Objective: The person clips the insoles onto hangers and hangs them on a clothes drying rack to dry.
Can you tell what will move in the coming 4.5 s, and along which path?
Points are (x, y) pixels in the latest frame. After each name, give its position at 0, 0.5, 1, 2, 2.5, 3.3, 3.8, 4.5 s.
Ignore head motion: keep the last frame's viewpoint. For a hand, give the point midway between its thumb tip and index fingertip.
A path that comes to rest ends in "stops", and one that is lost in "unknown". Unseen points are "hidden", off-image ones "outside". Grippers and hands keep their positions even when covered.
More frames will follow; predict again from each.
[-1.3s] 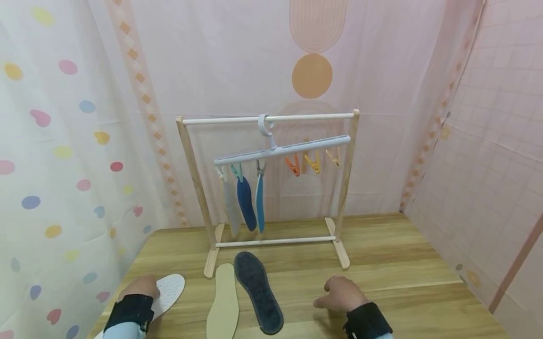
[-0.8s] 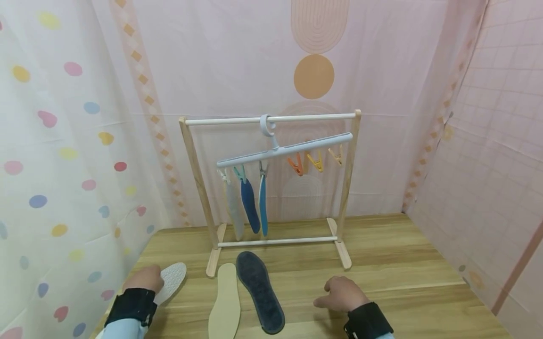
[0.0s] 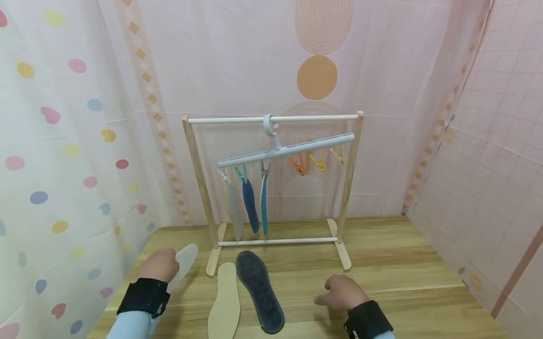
white insole: (174, 275) (183, 268) (194, 260) (219, 242) (231, 235) (243, 230) (252, 228) (261, 223)
left hand: (163, 262) (172, 256) (184, 251) (207, 236) (218, 229) (232, 222) (240, 216) (249, 211)
right hand: (308, 293) (308, 289) (310, 286) (312, 281) (312, 277) (314, 266) (313, 253) (309, 229)

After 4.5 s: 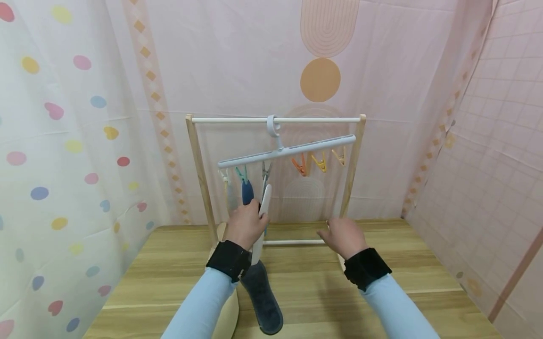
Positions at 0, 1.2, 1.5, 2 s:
white insole: (262, 223) (276, 210) (279, 205) (283, 203)
left hand: (250, 211) (264, 206) (267, 206) (272, 207)
right hand: (309, 230) (300, 192) (296, 183) (287, 174)

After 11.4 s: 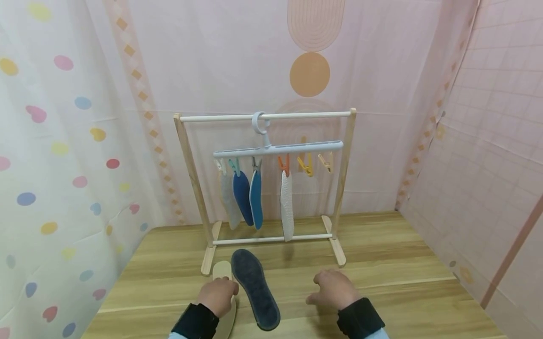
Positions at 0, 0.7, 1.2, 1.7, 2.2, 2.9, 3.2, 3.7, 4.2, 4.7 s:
beige insole: (226, 310) (225, 306) (224, 306) (224, 307) (222, 310) (206, 319) (205, 320) (205, 321) (204, 321) (209, 321)

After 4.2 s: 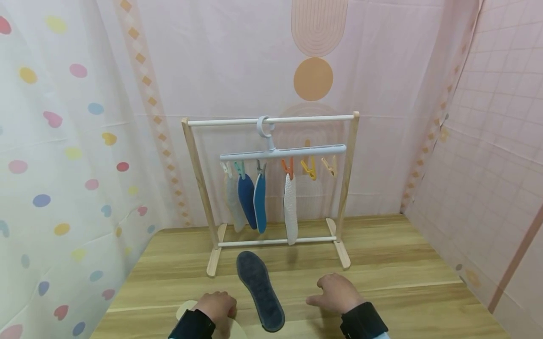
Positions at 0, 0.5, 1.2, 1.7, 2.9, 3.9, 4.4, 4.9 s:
beige insole: (210, 320) (215, 320) (225, 310) (234, 290) (252, 262) (264, 250) (272, 243) (280, 232)
left hand: (217, 323) (218, 317) (216, 299) (224, 281) (244, 252) (256, 240) (263, 234) (268, 229)
right hand: (301, 294) (302, 292) (302, 289) (305, 286) (309, 270) (311, 253) (313, 243) (312, 231)

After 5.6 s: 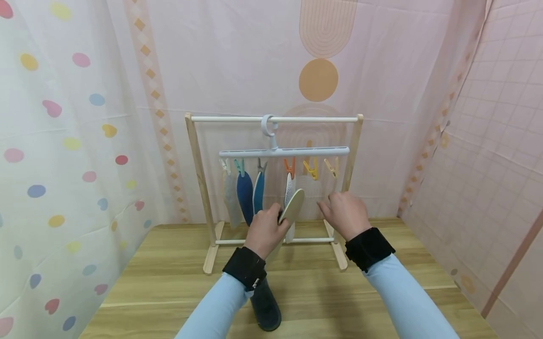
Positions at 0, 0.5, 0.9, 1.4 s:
beige insole: (285, 221) (289, 215) (293, 213) (296, 211)
left hand: (272, 218) (274, 211) (278, 210) (281, 211)
right hand: (313, 208) (309, 189) (301, 177) (297, 175)

